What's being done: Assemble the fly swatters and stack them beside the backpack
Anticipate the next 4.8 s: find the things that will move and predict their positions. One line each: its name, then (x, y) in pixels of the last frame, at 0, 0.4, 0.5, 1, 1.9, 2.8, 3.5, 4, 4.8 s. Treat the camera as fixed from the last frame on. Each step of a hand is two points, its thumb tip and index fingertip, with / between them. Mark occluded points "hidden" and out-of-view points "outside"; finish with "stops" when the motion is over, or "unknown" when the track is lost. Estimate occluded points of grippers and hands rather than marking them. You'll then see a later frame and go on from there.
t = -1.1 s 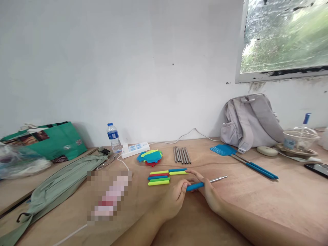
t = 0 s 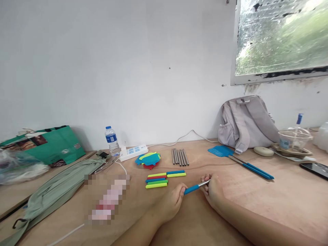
blue handle grip: (189, 190) (189, 186) (192, 183) (192, 189) (193, 188) (195, 185) (209, 192) (211, 186) (214, 174)
telescopic metal rod: (205, 182) (207, 177) (207, 176) (205, 176) (206, 175) (208, 175) (204, 173) (195, 178) (192, 193)
blue mesh swatter head: (149, 159) (149, 159) (149, 159) (149, 159) (149, 159) (141, 159) (162, 183) (172, 211) (168, 220)
left hand: (185, 188)/(189, 194) (172, 179)/(177, 175) (159, 169)/(163, 169) (154, 168)/(158, 167) (150, 166)/(151, 164) (147, 166)/(149, 158) (164, 169)/(161, 162) (183, 195)/(183, 191) (184, 205)/(184, 205)
right hand: (208, 177)/(208, 178) (199, 173)/(200, 178) (199, 172)/(201, 177) (198, 170)/(199, 178) (200, 170)/(200, 178) (199, 171)/(202, 177) (201, 169)/(203, 175) (198, 179)/(193, 180) (196, 193)/(193, 196)

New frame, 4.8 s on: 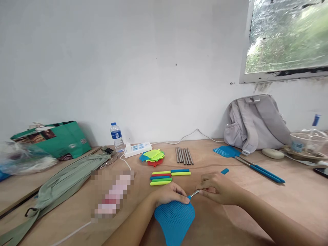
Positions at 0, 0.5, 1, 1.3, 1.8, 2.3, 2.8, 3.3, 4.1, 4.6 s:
blue handle grip: (221, 174) (220, 176) (217, 178) (217, 181) (217, 180) (221, 182) (214, 178) (213, 179) (261, 159) (280, 171)
telescopic metal rod: (198, 192) (199, 196) (197, 198) (196, 199) (196, 199) (210, 182) (199, 179) (199, 180) (244, 151) (253, 160)
blue mesh swatter head: (175, 219) (174, 223) (173, 223) (173, 225) (173, 224) (185, 182) (172, 185) (173, 185) (223, 142) (228, 150)
left hand: (190, 203)/(189, 203) (190, 212)/(189, 211) (191, 212)/(188, 212) (191, 212)/(186, 213) (192, 211)/(187, 207) (185, 193)/(183, 183) (178, 182)/(175, 172) (179, 183)/(177, 175) (148, 161)/(156, 165) (153, 163)/(155, 167)
right hand: (202, 193)/(199, 195) (204, 198)/(201, 198) (205, 207)/(197, 199) (202, 204)/(197, 196) (203, 203)/(197, 197) (212, 187)/(213, 186) (213, 181)/(215, 184) (211, 182)/(213, 185) (252, 158)/(253, 157) (226, 162)/(221, 160)

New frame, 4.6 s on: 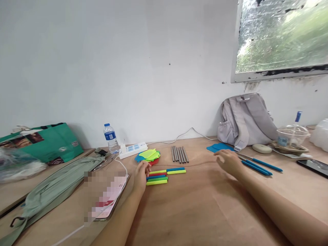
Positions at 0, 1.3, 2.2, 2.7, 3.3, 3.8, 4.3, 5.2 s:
telescopic metal rod: (185, 154) (205, 166) (191, 187) (182, 188) (187, 182) (192, 182) (201, 188) (208, 190)
neon yellow handle grip: (157, 182) (161, 182) (160, 185) (162, 187) (166, 184) (170, 184) (183, 192) (184, 194)
left hand: (148, 163)/(150, 168) (161, 180)/(165, 183) (162, 186)/(164, 184) (167, 189)/(167, 190) (173, 186)/(174, 185) (175, 185)/(177, 182) (187, 194)/(184, 192) (189, 198)/(189, 193)
right hand: (219, 159)/(215, 157) (200, 172)/(198, 171) (195, 189)/(191, 189) (182, 188)/(181, 189) (187, 183)/(185, 183) (189, 190)/(186, 182) (192, 196)/(186, 190) (192, 200)/(183, 193)

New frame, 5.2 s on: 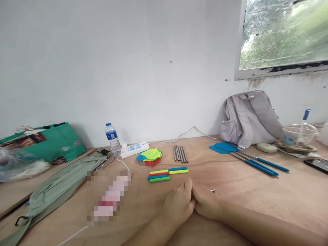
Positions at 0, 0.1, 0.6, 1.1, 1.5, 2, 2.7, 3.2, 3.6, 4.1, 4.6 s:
telescopic metal rod: (212, 191) (212, 191) (213, 184) (213, 184) (213, 184) (213, 184) (215, 166) (209, 169) (206, 172) (205, 174) (206, 175)
neon yellow handle grip: (186, 195) (186, 196) (186, 197) (186, 199) (186, 199) (187, 199) (231, 157) (233, 162) (231, 164) (228, 164) (228, 165)
neon yellow mesh swatter head: (151, 154) (151, 154) (151, 154) (151, 153) (151, 155) (151, 153) (170, 176) (175, 183) (176, 184) stops
left hand: (192, 199)/(192, 193) (192, 199)/(191, 193) (158, 162)/(159, 161) (144, 163)/(149, 154) (147, 161)/(152, 156) (148, 160)/(149, 157) (162, 168)/(159, 167) (168, 172)/(166, 170) (170, 172)/(167, 171) (174, 173)/(169, 171) (180, 179)/(169, 171)
right hand: (195, 201)/(185, 193) (194, 201)/(185, 193) (189, 203)/(185, 198) (189, 206)/(185, 200) (190, 206)/(185, 200) (190, 204)/(187, 200) (234, 154)/(228, 168) (242, 156)/(231, 168) (239, 156)/(229, 169) (235, 157)/(228, 169) (234, 157)/(228, 171)

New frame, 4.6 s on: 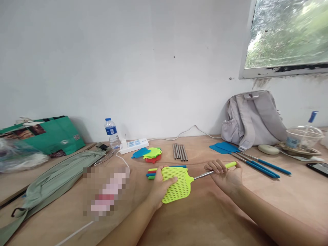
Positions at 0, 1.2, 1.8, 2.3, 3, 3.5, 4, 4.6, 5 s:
telescopic metal rod: (206, 174) (205, 176) (206, 183) (207, 186) (193, 168) (190, 165) (245, 151) (248, 156) (248, 156)
neon yellow handle grip: (229, 165) (225, 170) (220, 177) (219, 178) (210, 163) (207, 168) (265, 157) (269, 163) (272, 168)
neon yellow mesh swatter head: (176, 184) (176, 183) (184, 202) (188, 210) (168, 176) (164, 162) (225, 146) (229, 147) (229, 147)
left hand: (178, 177)/(168, 169) (182, 184)/(182, 177) (185, 201)/(196, 194) (190, 206)/(200, 203) (173, 173)/(170, 167) (149, 159)/(157, 156) (150, 163)/(153, 163) (149, 163)/(150, 164) (146, 161)/(145, 163)
right hand: (236, 157)/(229, 171) (229, 164)/(226, 174) (225, 170)/(228, 174) (223, 170)/(227, 175) (215, 158)/(216, 161) (209, 171)/(204, 167) (260, 158)/(262, 159) (256, 148)/(254, 150) (198, 163)/(192, 161)

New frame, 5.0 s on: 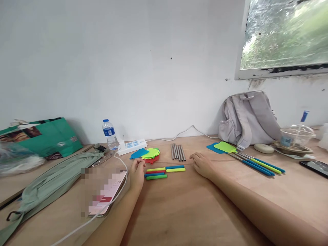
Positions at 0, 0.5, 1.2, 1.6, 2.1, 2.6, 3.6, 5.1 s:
telescopic metal rod: (183, 152) (183, 153) (195, 162) (199, 162) (206, 158) (213, 153) (208, 170) (208, 179)
blue handle grip: (175, 167) (175, 167) (175, 167) (175, 167) (182, 165) (181, 166) (176, 172) (186, 190)
right hand: (196, 163)/(190, 161) (190, 160)/(186, 162) (201, 170)/(204, 172) (198, 162)/(205, 163) (201, 156)/(208, 159) (204, 154)/(207, 154) (208, 161)/(199, 173) (191, 181)/(185, 187)

